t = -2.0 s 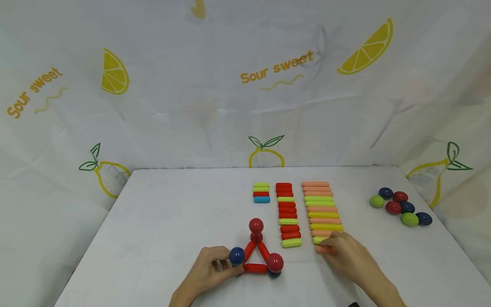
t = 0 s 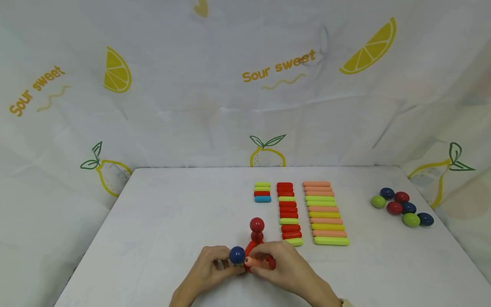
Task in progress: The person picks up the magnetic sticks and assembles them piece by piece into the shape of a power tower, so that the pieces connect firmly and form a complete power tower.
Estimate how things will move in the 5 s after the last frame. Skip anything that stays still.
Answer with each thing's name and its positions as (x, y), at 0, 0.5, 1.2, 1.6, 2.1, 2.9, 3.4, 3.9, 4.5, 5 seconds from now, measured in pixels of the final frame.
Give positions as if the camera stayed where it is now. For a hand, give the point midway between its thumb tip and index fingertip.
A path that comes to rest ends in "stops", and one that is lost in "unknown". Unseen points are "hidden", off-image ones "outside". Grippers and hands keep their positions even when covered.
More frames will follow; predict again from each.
magnetic tower structure: (255, 252) (255, 252) (241, 244) (241, 244) (250, 262) (252, 251) (252, 251) (252, 252) (247, 248) (249, 247)
long peach magnetic stick: (259, 263) (259, 263) (230, 242) (231, 242) (242, 253) (249, 240) (249, 241) (250, 241) (244, 234) (247, 234)
long lime magnetic stick: (331, 241) (331, 241) (331, 241) (330, 241) (319, 242) (255, 261) (254, 263) (255, 264) (240, 254) (242, 254)
left hand: (249, 270) (250, 273) (229, 246) (244, 251) (252, 265) (245, 261) (246, 262) (247, 263) (238, 251) (252, 257)
right hand: (253, 267) (254, 267) (312, 234) (331, 246) (314, 242) (252, 265) (250, 266) (251, 266) (268, 241) (320, 238)

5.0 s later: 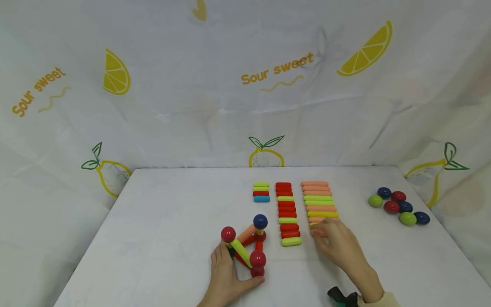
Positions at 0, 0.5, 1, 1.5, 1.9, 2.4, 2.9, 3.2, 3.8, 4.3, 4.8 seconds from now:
magnetic tower structure: (248, 246) (247, 245) (253, 259) (259, 254) (258, 251) (256, 251) (256, 251) (257, 251) (261, 254) stops
long peach magnetic stick: (246, 234) (246, 232) (257, 251) hidden hidden hidden hidden hidden (269, 248) stops
long lime magnetic stick: (242, 252) (240, 251) (243, 255) (253, 245) stops
long peach magnetic stick: (325, 233) (324, 237) (317, 235) (269, 243) (262, 264) (260, 264) (260, 264) (261, 265) stops
left hand: (251, 256) (250, 255) (252, 269) (255, 272) (252, 260) (250, 260) (250, 260) (256, 261) (253, 269) stops
right hand: (319, 236) (323, 242) (312, 234) (267, 243) (258, 267) (256, 267) (256, 266) (253, 267) (278, 249) (295, 250) (289, 240)

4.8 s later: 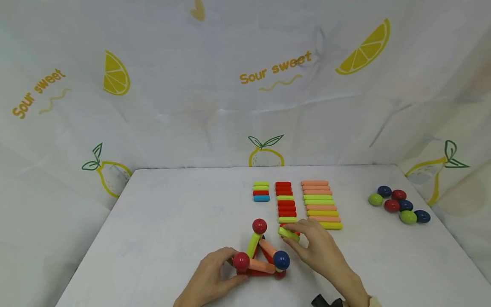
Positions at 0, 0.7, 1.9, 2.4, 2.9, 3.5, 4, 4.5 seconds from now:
magnetic tower structure: (261, 254) (259, 254) (261, 255) (261, 254) (247, 250) (243, 246) (251, 250) (250, 246)
long peach magnetic stick: (268, 248) (265, 244) (268, 248) (268, 248) (258, 249) (253, 249) (258, 260) (255, 257)
long lime magnetic stick: (254, 245) (254, 244) (253, 245) (253, 245) (244, 240) (242, 235) (255, 240) hidden
long peach magnetic stick: (262, 267) (261, 269) (262, 269) (262, 269) (240, 262) hidden hidden hidden
medium lime magnetic stick: (289, 235) (265, 260) (262, 260) (262, 260) (240, 254) (234, 247) (240, 243) (242, 236)
short blue magnetic stick: (262, 198) (262, 198) (262, 198) (260, 199) (260, 204) (258, 198) (249, 223) (256, 245)
left hand: (253, 270) (251, 265) (252, 264) (251, 265) (231, 244) (244, 241) (249, 247) (247, 247)
right hand: (289, 239) (264, 264) (271, 204) (265, 203) (263, 205) (258, 201) (249, 228) (254, 250)

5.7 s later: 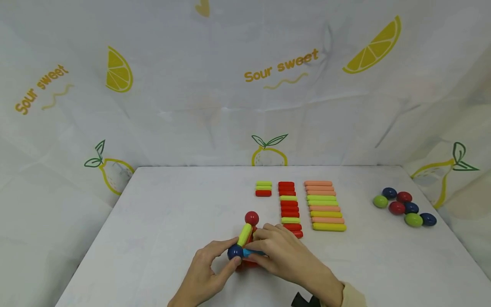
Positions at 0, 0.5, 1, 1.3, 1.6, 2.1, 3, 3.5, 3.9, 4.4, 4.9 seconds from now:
magnetic tower structure: (248, 243) (244, 240) (243, 239) (240, 238) (240, 241) (248, 253) (249, 254) (247, 254) (244, 254) (249, 253) (250, 254)
long lime magnetic stick: hidden (254, 239) (253, 238) (251, 240) (250, 246) (255, 262) (255, 267) stops
medium lime magnetic stick: (245, 235) (238, 227) (237, 225) (236, 223) (239, 225) (253, 236) (254, 237) (254, 238) (253, 239) (257, 242) (258, 243)
short blue magnetic stick: (252, 253) (238, 245) (236, 244) (232, 242) (230, 242) (236, 247) (238, 249) (238, 248) (236, 247) (239, 242) (240, 242)
short red magnetic stick: (263, 194) (263, 194) (263, 194) (262, 193) (261, 199) (259, 207) (255, 253) (251, 263) (246, 264) (247, 260) (248, 260)
left hand: (247, 249) (229, 234) (243, 238) (241, 238) (240, 238) (244, 248) (245, 251) (245, 250) (248, 253) (249, 249) (250, 249)
right hand: (252, 259) (259, 230) (270, 195) (267, 195) (266, 201) (263, 210) (259, 259) (258, 270) (250, 271) (263, 193) (266, 192)

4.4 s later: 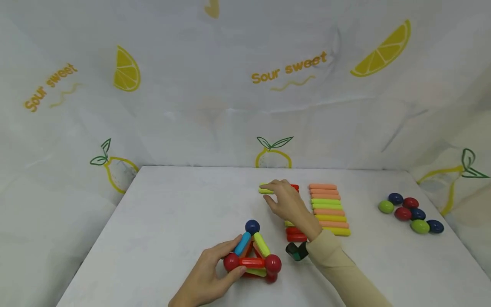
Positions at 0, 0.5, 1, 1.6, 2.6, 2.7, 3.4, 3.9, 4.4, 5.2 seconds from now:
magnetic tower structure: (253, 255) (254, 256) (257, 256) (257, 257) (257, 257) (257, 257) (256, 256) (256, 255) (258, 260) (259, 264)
long lime magnetic stick: (256, 272) (257, 272) (260, 274) (260, 274) (260, 273) (260, 273) (260, 273) (260, 273) (261, 277) (264, 281)
short blue magnetic stick: (243, 244) (244, 244) (247, 245) (247, 245) (247, 245) (247, 245) (247, 244) (246, 244) (247, 251) (248, 257)
short red magnetic stick: (252, 263) (253, 263) (256, 264) (256, 264) (256, 264) (256, 264) (256, 264) (256, 264) (259, 269) (263, 273)
short lime magnetic stick: (266, 191) (266, 190) (266, 202) (259, 204) (255, 219) (255, 218) (254, 219) (255, 219) (251, 224) (249, 229)
short lime magnetic stick: (268, 185) (268, 185) (268, 185) (268, 185) (268, 185) (268, 185) (267, 189) (262, 195) (265, 208) (284, 261)
left hand: (253, 251) (254, 251) (256, 252) (257, 253) (256, 252) (256, 252) (255, 252) (256, 252) (257, 258) (256, 263)
right hand: (268, 195) (270, 194) (268, 202) (262, 207) (266, 196) (267, 189) (269, 191) (263, 196) (267, 210) (283, 263)

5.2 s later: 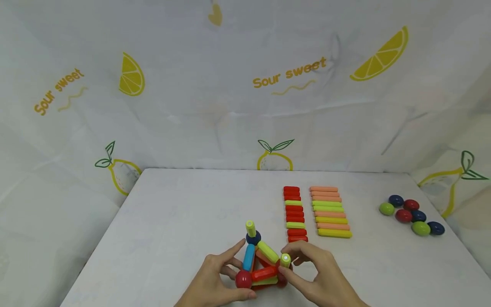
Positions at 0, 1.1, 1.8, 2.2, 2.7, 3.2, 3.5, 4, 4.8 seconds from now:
medium lime magnetic stick: (268, 252) (256, 244) stops
short blue magnetic stick: (249, 258) (261, 267) (261, 263) stops
short red magnetic stick: (265, 273) (275, 252) (272, 246) stops
short lime magnetic stick: (251, 229) (239, 253) stops
short lime magnetic stick: (285, 261) (271, 225) (265, 221) stops
medium red magnetic stick: (298, 239) (298, 239) (297, 245) (290, 242) (282, 256) stops
right hand: (284, 263) (303, 243) (300, 248) (290, 243) (284, 257) (282, 260) (293, 252) (406, 216) (434, 235)

